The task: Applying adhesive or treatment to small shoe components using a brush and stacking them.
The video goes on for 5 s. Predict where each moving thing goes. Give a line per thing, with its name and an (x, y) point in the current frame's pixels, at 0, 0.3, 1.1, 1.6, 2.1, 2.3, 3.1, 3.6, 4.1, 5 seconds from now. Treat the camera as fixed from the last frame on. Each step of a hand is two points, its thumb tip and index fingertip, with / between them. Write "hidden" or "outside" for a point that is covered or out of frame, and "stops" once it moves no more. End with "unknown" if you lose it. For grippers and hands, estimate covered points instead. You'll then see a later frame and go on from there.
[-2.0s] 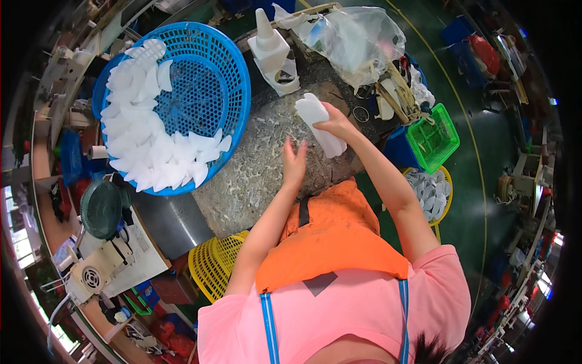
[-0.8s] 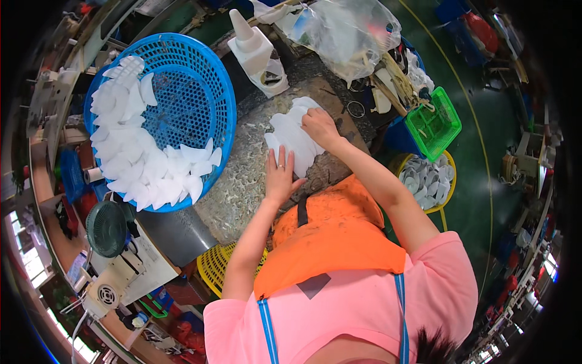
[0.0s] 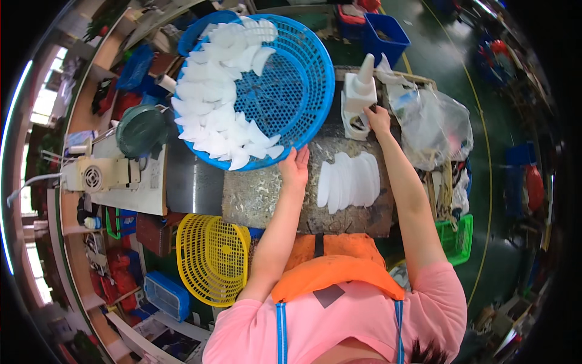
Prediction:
round blue plastic basket: (255, 93) (246, 97) (241, 99) stops
small glue brush: (361, 119) (365, 121) (328, 173) (333, 183) (327, 169) (329, 205) (337, 196) (332, 166) (364, 129) (342, 200)
white oblong shoe piece: hidden hidden hidden (316, 183) (324, 189) (327, 182) (269, 153) (244, 151) stops
white oblong shoe piece: hidden hidden hidden hidden hidden hidden hidden hidden (331, 188) (330, 176)
left hand: (292, 149)/(291, 144) (245, 168)/(244, 161) (308, 175)/(307, 163) (305, 167)/(307, 165) (319, 206)/(320, 200) (315, 204)/(314, 193) (249, 153)/(249, 147) (303, 161)/(314, 150) (325, 174)/(325, 168) (321, 197)/(324, 193)
right hand: (364, 109)/(368, 115) (367, 120)/(368, 115) (336, 185)/(332, 179) (342, 197)/(337, 192) (335, 183)/(330, 180) (335, 211)/(332, 208) (343, 196)/(346, 194) (336, 166)/(335, 164) (364, 132)/(366, 131) (346, 196)/(351, 198)

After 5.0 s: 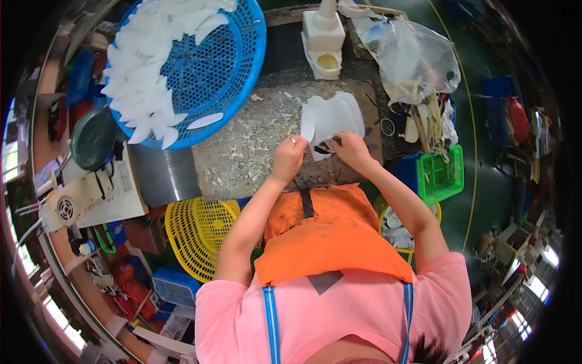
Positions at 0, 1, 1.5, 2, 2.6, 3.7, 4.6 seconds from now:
small glue brush: (326, 147) (326, 61) (339, 92) (327, 138) (327, 145) (332, 104) (332, 146)
white oblong shoe piece: (307, 123) (217, 98) stops
white oblong shoe piece: hidden hidden (312, 134) (304, 124) (300, 115) (233, 93) (233, 93)
left hand: (302, 147)/(305, 143) (310, 134)/(304, 112) (311, 128)/(307, 113) (300, 149)/(304, 146) (291, 129)/(293, 123) (303, 145)/(305, 144) (304, 130)/(305, 127)
right hand: (329, 141)/(335, 142) (331, 62)/(327, 58) (344, 88)/(345, 92) (332, 146)/(328, 143) (337, 149)/(335, 144) (344, 97)/(341, 100) (336, 142)/(339, 140)

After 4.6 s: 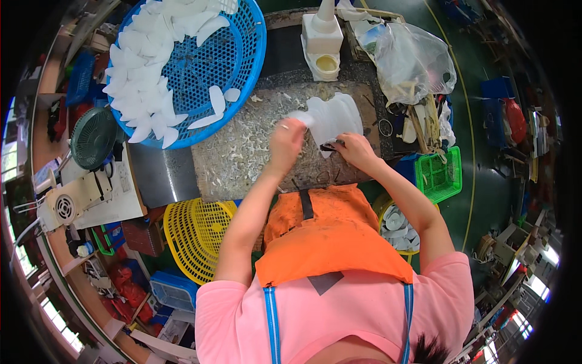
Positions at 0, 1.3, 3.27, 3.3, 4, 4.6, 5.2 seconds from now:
small glue brush: (330, 147) (326, 64) (313, 103) (311, 104) (314, 145) (332, 166) (321, 124)
white oblong shoe piece: (301, 118) (222, 79) stops
white oblong shoe piece: hidden (312, 136) (233, 73) stops
white oblong shoe piece: hidden hidden (318, 132) (315, 132) (312, 148) (312, 149) (187, 117)
left hand: (303, 131)/(303, 127) (301, 125)/(299, 114) (300, 122)/(297, 117) (297, 123)/(295, 119) (300, 135)/(296, 130) (298, 135)/(296, 132) (203, 111)/(200, 118)
right hand: (334, 143)/(337, 141) (333, 70)/(329, 63) (319, 106)/(317, 105) (319, 111)/(316, 110) (332, 155)/(322, 152) (341, 169)/(338, 165) (322, 122)/(328, 120)

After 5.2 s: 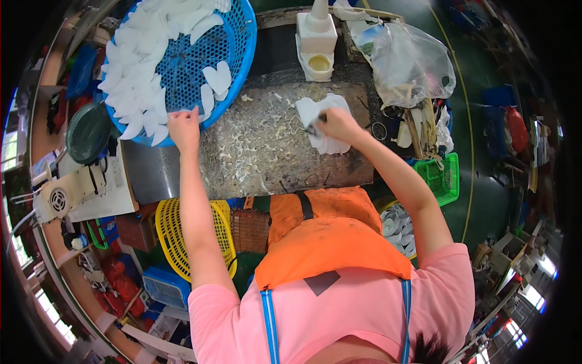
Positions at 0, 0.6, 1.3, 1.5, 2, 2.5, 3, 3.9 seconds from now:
small glue brush: (315, 126) (317, 66) (308, 140) (325, 130) (323, 129) (327, 129) (313, 127) (312, 106)
white oblong shoe piece: hidden (305, 126) (301, 117) (297, 109) (298, 111) (225, 83) (239, 64) (239, 64)
left hand: (196, 108)/(193, 115) (297, 114)/(293, 106) (294, 140)/(296, 136) (292, 129)/(294, 123) (298, 141)/(297, 131) (233, 84)/(231, 77) (302, 112)/(305, 98) (307, 144)/(307, 143)
right hand: (316, 124)/(322, 123) (320, 68)/(316, 62) (318, 142)/(316, 137) (331, 131)/(332, 126) (328, 126)/(331, 124) (331, 127)/(334, 124) (327, 141)/(320, 139) (318, 107)/(314, 101)

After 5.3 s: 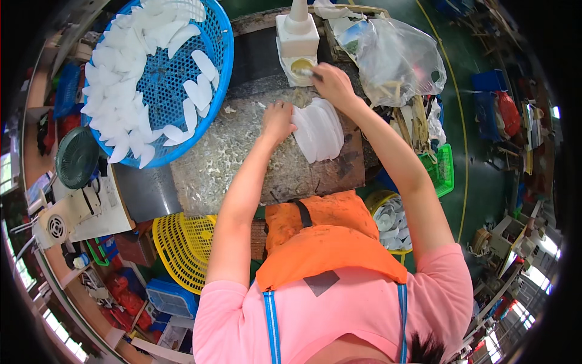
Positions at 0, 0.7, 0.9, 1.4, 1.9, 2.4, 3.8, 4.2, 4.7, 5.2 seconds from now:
small glue brush: (308, 72) (285, 115) (303, 153) (311, 167) (292, 109) (304, 77) (285, 120) (275, 101) (291, 154) (309, 125)
white oblong shoe piece: (301, 135) (286, 130) (288, 133) (282, 134) (187, 124) stops
white oblong shoe piece: hidden hidden hidden hidden hidden (302, 133) (279, 119) (282, 126) stops
left hand: (292, 127)/(290, 112) (290, 155)/(291, 152) (277, 139)/(275, 130) (268, 129)/(267, 126) (271, 119)/(269, 112) (294, 122)/(289, 115) (288, 150)/(288, 145) (270, 124)/(269, 117) (272, 114)/(267, 98) (277, 120)/(279, 101)
right hand: (313, 77)/(313, 73) (299, 127)/(290, 121) (322, 164)/(311, 161) (327, 182)/(319, 176) (302, 111)/(300, 107) (308, 82)/(310, 78) (287, 111)/(296, 109) (284, 109)/(282, 108) (303, 162)/(296, 157) (312, 124)/(318, 123)

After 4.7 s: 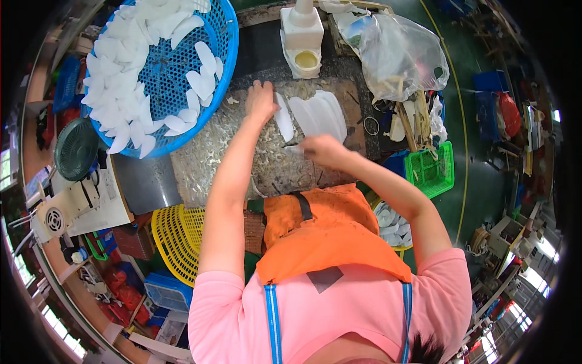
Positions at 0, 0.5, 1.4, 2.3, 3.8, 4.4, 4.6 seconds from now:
small glue brush: (294, 147) (312, 117) (320, 123) (322, 139) (320, 131) (318, 143) (310, 89)
white oblong shoe piece: (284, 117) (285, 121) (201, 41) (212, 35) stops
white oblong shoe piece: hidden hidden hidden (308, 127) (206, 57) stops
left hand: (275, 107)/(270, 90) (280, 112)/(282, 93) (227, 35)/(221, 51) (299, 119)/(298, 105) (194, 46)/(193, 43) (294, 114)/(293, 100) (293, 112)/(291, 102)
right hand: (306, 155)/(299, 149) (316, 116)/(321, 116) (326, 120)/(330, 119) (331, 136)/(332, 134) (328, 132)/(326, 127) (329, 144)/(321, 142) (316, 85)/(317, 83)

